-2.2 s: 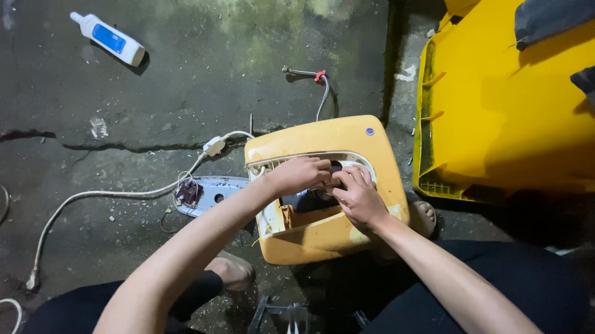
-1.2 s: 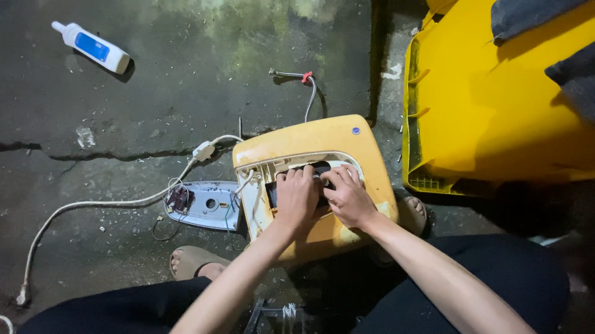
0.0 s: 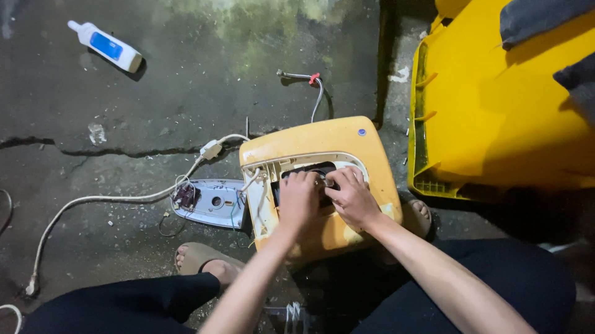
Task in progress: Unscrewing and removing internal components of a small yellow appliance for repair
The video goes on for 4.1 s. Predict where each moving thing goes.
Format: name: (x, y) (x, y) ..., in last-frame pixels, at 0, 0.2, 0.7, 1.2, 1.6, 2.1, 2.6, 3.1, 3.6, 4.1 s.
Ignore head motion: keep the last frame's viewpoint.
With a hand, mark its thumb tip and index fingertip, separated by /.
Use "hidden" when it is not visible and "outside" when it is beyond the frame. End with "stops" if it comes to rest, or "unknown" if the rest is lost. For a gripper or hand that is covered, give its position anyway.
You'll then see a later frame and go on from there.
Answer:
left hand: (318, 186)/(317, 180) (310, 185)/(312, 177) (317, 182)/(324, 174) (318, 183)/(327, 170) (318, 181)/(334, 167) (318, 184)/(340, 167) (315, 182)/(337, 167) (317, 187)/(323, 175) (315, 185)/(321, 174) (315, 184)/(315, 176)

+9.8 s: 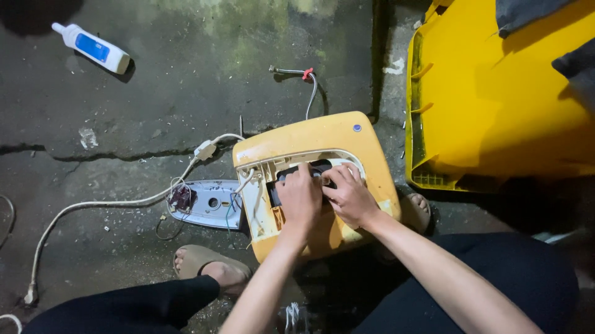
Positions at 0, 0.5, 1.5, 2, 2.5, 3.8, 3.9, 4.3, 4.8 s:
left hand: (318, 181)/(308, 175) (316, 181)/(310, 171) (314, 183)/(304, 170) (316, 182)/(303, 173) (317, 181)/(302, 174) (317, 180)/(304, 175) (317, 182)/(305, 174) (317, 181)/(307, 175) (311, 195)/(305, 184)

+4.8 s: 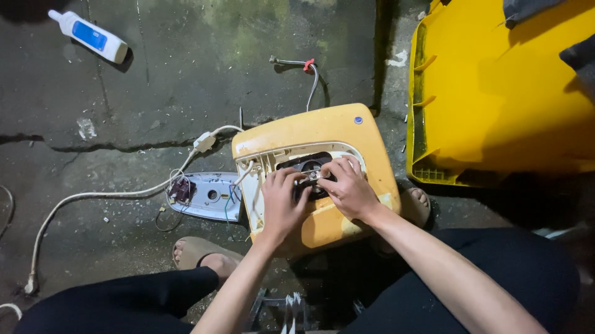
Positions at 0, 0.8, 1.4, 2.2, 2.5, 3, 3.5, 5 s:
small metal bracket: (312, 175) (311, 176) (311, 176) (313, 178) (312, 177) (314, 178) (315, 178) (300, 185)
left hand: (311, 189)/(305, 178) (317, 192)/(312, 177) (319, 192)/(313, 177) (313, 188)/(307, 172) (308, 184)/(308, 174) (310, 184)/(308, 174) (320, 185)/(312, 171) (270, 247)/(269, 222)
right hand: (325, 183)/(318, 183) (322, 183)/(317, 182) (324, 183)/(318, 182) (326, 186)/(318, 185) (327, 185)/(321, 186) (323, 186)/(322, 185) (323, 187)/(323, 187) (339, 218)/(351, 206)

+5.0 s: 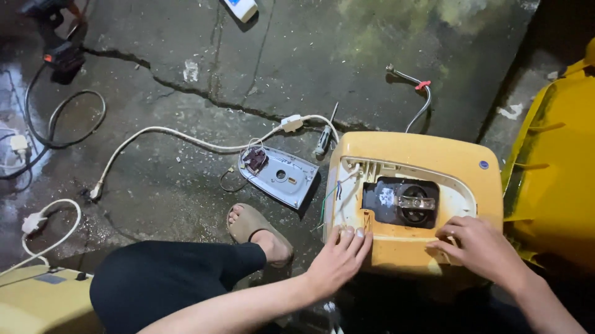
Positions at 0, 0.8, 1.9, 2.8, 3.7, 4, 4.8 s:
left hand: (357, 253)/(368, 228) (380, 184)/(377, 167) (342, 238)/(352, 220) (361, 229)/(366, 211) (407, 222)/(401, 194) (405, 220)/(398, 202) (406, 218)/(409, 213)
right hand: (432, 248)/(444, 240) (408, 248)/(422, 243) (420, 214)/(423, 209) (417, 207)/(419, 208) (417, 203)/(419, 199) (421, 198)/(418, 194) (411, 195)/(410, 194)

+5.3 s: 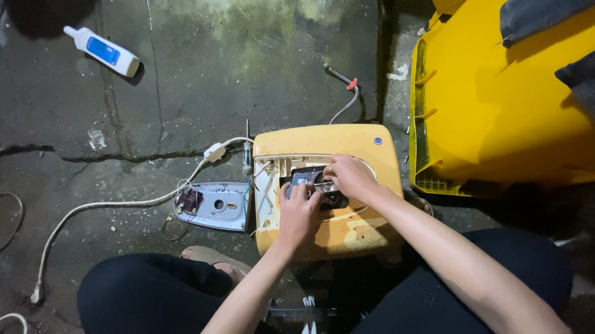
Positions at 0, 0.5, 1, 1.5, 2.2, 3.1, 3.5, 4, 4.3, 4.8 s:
left hand: (325, 198)/(322, 197) (319, 193)/(314, 178) (314, 193)/(317, 183) (307, 205)/(310, 187) (323, 213)/(325, 198) (229, 202)/(229, 194) (240, 231)/(234, 222) (210, 228)/(204, 217) (233, 240)/(233, 228) (243, 248)/(239, 239)
right hand: (327, 177)/(328, 178) (343, 187)/(339, 182) (339, 191)/(340, 182) (338, 191)/(339, 181) (334, 186)/(334, 183) (327, 186)/(330, 186) (328, 187)/(328, 186) (332, 188)/(332, 185) (333, 194)/(332, 187) (331, 197)/(330, 189)

